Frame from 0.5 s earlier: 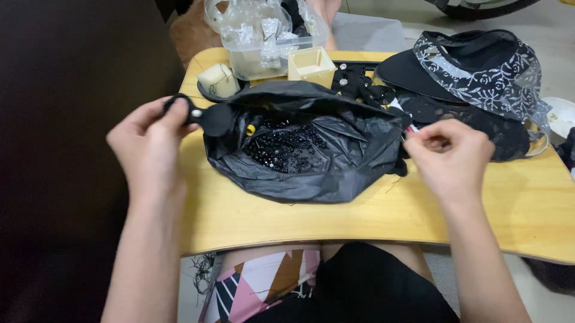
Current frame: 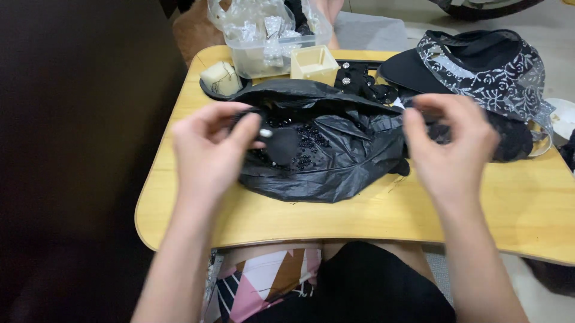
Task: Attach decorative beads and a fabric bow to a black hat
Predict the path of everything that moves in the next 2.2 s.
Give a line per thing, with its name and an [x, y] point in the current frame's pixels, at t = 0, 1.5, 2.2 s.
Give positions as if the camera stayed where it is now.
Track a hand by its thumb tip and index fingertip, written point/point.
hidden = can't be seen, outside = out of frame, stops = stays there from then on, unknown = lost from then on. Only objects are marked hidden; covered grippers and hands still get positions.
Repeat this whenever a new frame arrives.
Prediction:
black fabric bow with pearl bead: [269, 135] [328, 170] [311, 161]
left hand: [256, 119]/[252, 111] [323, 149]/[316, 149] [306, 135]/[308, 131]
right hand: [414, 111]/[414, 103] [347, 136]/[348, 149] [367, 118]/[370, 133]

